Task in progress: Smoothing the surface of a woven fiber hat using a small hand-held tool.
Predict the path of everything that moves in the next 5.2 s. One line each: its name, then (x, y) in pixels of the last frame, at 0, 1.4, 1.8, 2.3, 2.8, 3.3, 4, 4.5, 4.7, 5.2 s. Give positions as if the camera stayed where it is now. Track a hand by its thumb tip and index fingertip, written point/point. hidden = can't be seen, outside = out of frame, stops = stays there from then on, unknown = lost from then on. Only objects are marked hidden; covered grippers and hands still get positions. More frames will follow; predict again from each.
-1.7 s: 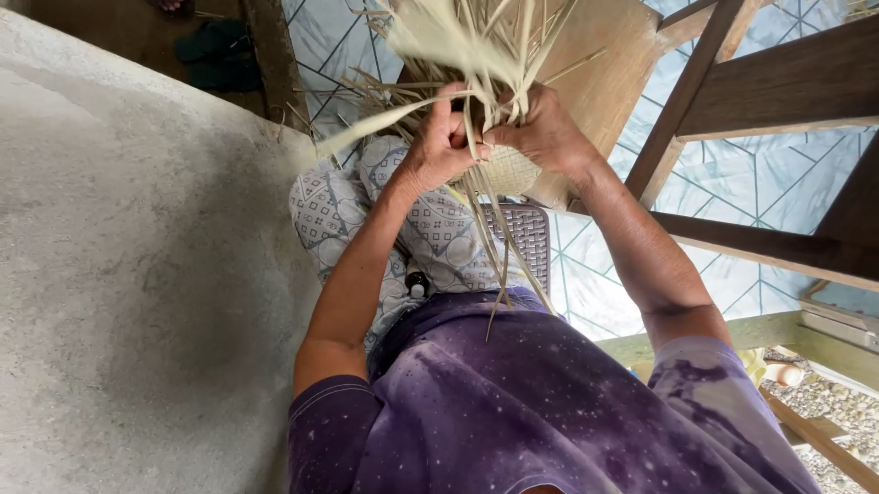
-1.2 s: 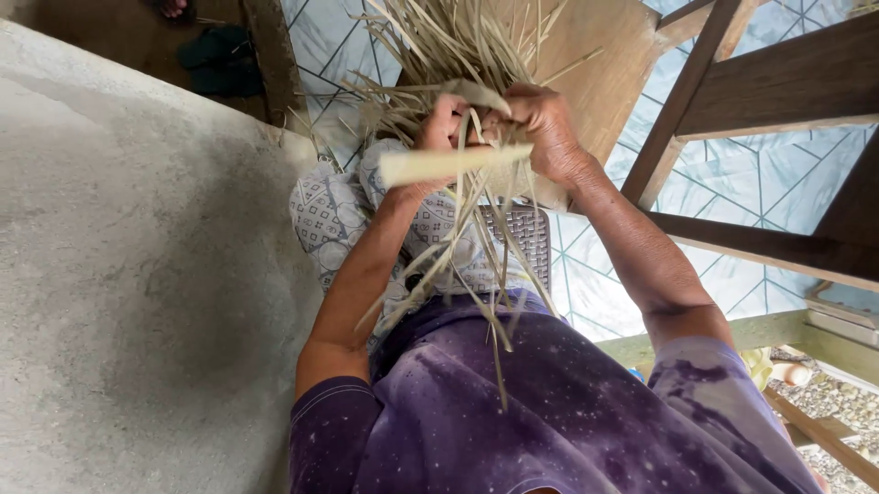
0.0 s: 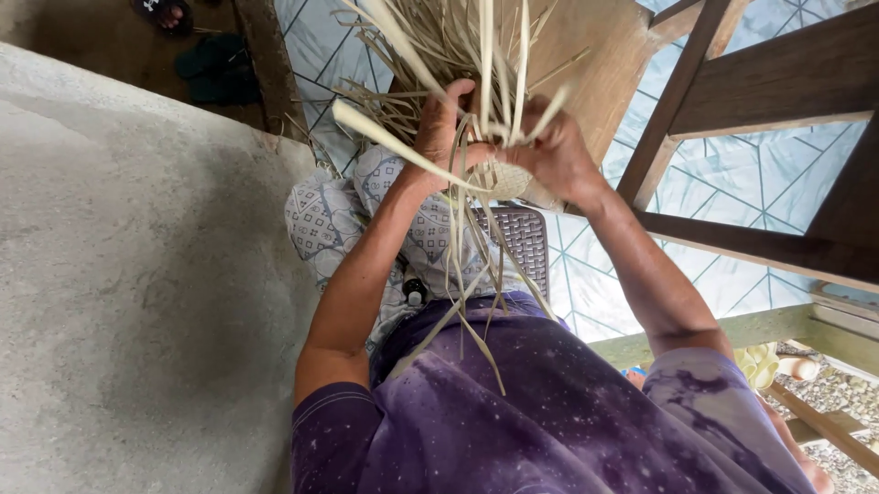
woven straw hat with loose strands: (490, 148) (504, 139) (506, 144) (502, 147) (500, 147) (495, 143) (501, 136) (498, 128) (501, 125) (501, 134)
left hand: (500, 142)/(475, 85) (506, 149)/(492, 83) (509, 94)/(513, 78) (525, 134)/(499, 94) (514, 137)/(500, 88) (529, 130)/(506, 106) (407, 24)/(387, 21) (550, 194)/(545, 142) (545, 191)/(545, 149) (543, 211)/(546, 173)
right hand: (490, 152)/(493, 140) (535, 115)/(522, 110) (516, 118)/(515, 119) (516, 156)/(524, 136) (512, 122)/(514, 124) (526, 144)/(522, 131) (553, 200)/(559, 206) (582, 149)/(586, 105) (536, 120)/(516, 104) (515, 121)/(539, 121)

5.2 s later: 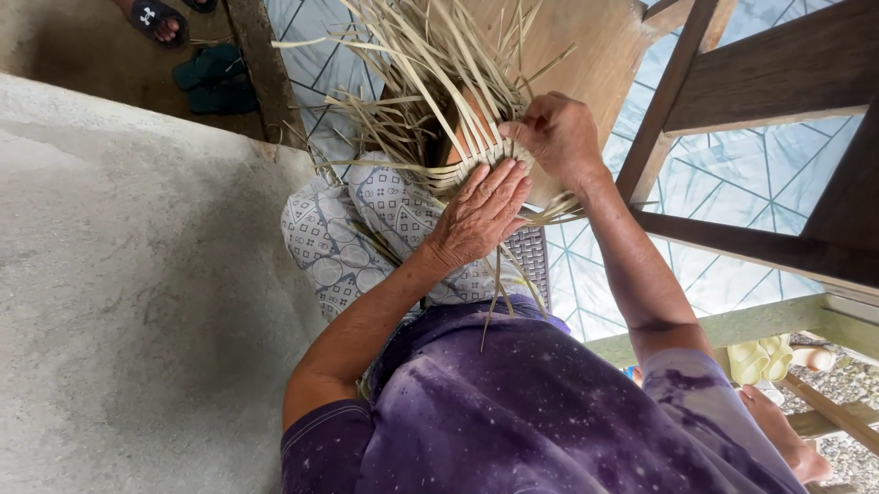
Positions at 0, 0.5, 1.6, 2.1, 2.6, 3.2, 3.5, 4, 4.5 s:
woven straw hat with loose strands: (488, 141) (488, 139) (489, 142) (488, 144) (481, 149) (483, 147) (488, 147) (484, 148) (473, 155)
left hand: (532, 218)/(533, 180) (523, 224)/(526, 187) (515, 135)/(503, 119) (459, 159)/(443, 158) (451, 157)/(445, 159) (450, 150)/(438, 162) (459, 156)/(445, 162) (456, 159)/(448, 158) (454, 162)/(447, 107)
right hand: (502, 127)/(526, 126) (511, 123)/(518, 118) (487, 161)/(530, 101) (484, 168)/(536, 101) (484, 162)/(523, 106) (517, 164)/(534, 164) (481, 213)/(508, 207) (551, 149)/(540, 132) (484, 123)/(465, 97)

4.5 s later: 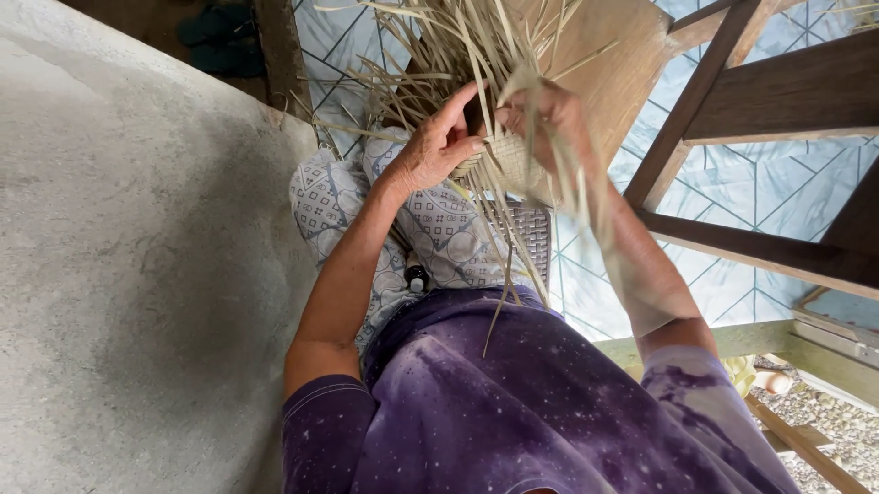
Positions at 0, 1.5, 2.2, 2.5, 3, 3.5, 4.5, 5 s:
left hand: (478, 143)/(481, 86) (496, 137)/(475, 125) (505, 139)/(486, 88) (506, 136)/(484, 85) (513, 127)/(484, 97) (517, 130)/(472, 60) (519, 135)/(520, 95) (529, 125)/(530, 96)
right hand: (521, 103)/(502, 76) (509, 152)/(502, 155) (511, 134)/(536, 129) (546, 103)/(533, 96) (516, 151)/(512, 143) (551, 129)/(556, 109) (528, 136)/(545, 115) (525, 133)/(518, 119)

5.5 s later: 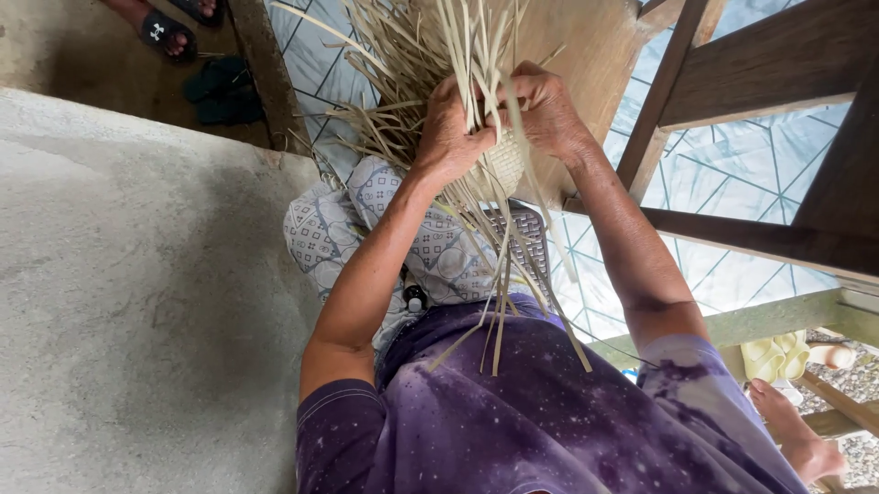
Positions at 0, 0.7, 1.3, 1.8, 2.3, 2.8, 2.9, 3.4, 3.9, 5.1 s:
left hand: (498, 126)/(493, 81) (500, 124)/(482, 89) (506, 117)/(487, 89) (481, 87)/(472, 91) (360, 40)/(287, 41) (520, 169)/(511, 136) (517, 167)/(511, 137) (517, 164)/(511, 132) (514, 135)/(519, 116) (452, 148)/(441, 155)
right hand: (482, 116)/(482, 103) (494, 107)/(494, 104) (502, 103)/(504, 103) (517, 141)/(485, 127) (524, 209)/(500, 171) (527, 134)/(511, 114) (517, 131)/(503, 115) (502, 110)/(511, 113) (531, 110)/(527, 105) (508, 137)/(482, 124)

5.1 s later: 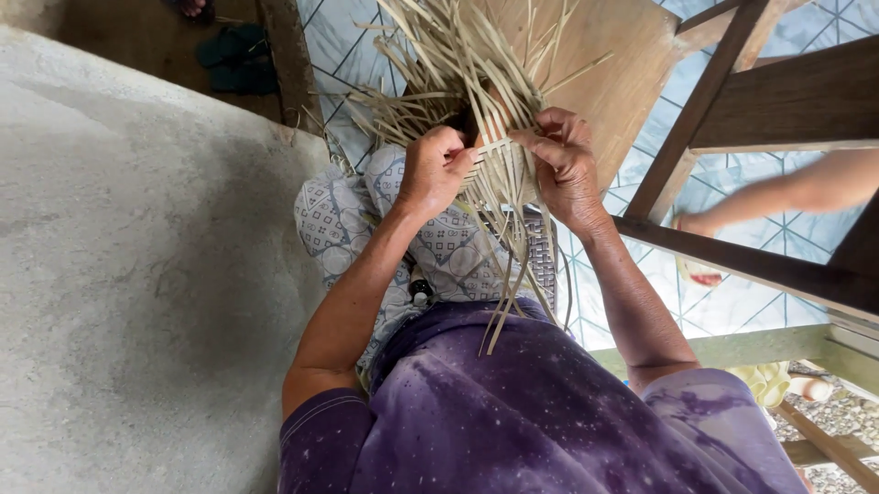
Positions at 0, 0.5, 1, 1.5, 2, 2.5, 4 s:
left hand: (475, 150)/(463, 155) (346, 198)/(336, 199) (477, 143)/(455, 164) (463, 155)/(462, 148) (445, 158)/(458, 162) (459, 159)/(463, 170) (493, 154)/(488, 135)
right hand: (534, 145)/(510, 130) (525, 148)/(503, 137) (518, 149)/(506, 136) (530, 148)/(508, 136) (539, 150)/(512, 138) (518, 206)/(541, 232) (527, 165)/(540, 114)

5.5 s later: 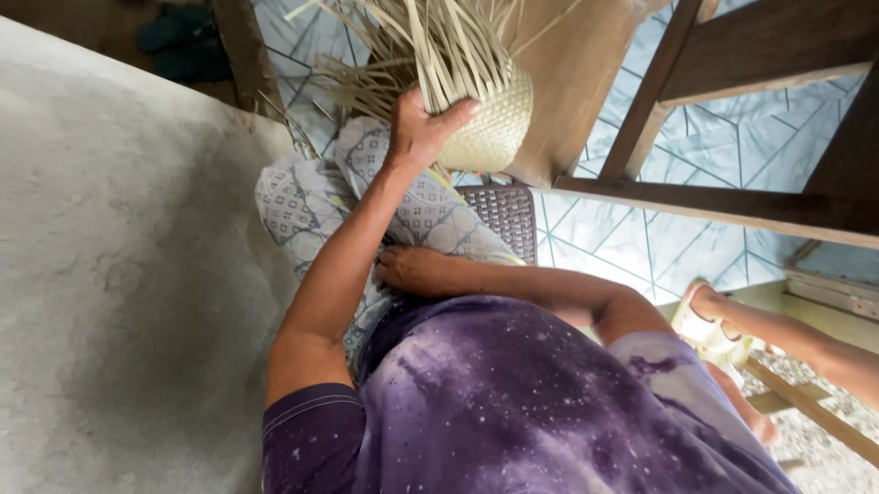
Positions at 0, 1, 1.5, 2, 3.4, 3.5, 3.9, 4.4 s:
woven straw hat with loose strands: (475, 113) (466, 112) (452, 107) (449, 107) (465, 109) (453, 109) (464, 113) (458, 101)
small dark bottle with white cap: hidden (553, 123) (508, 80) (501, 72) (504, 111) (493, 72) (508, 102) (522, 84)
left hand: (480, 105)/(470, 91) (472, 110)/(449, 90) (464, 108)/(453, 87) (461, 110)/(444, 117) (464, 114)/(449, 109) (472, 109)/(456, 99) (458, 120)/(447, 109) (466, 107)/(436, 127)
right hand: (386, 278)/(390, 276) (577, 78)/(559, 91) (525, 48)/(516, 64) (511, 44)/(503, 54) (504, 100)/(499, 104) (502, 54)/(490, 52) (519, 97)/(503, 95) (537, 69)/(526, 74)

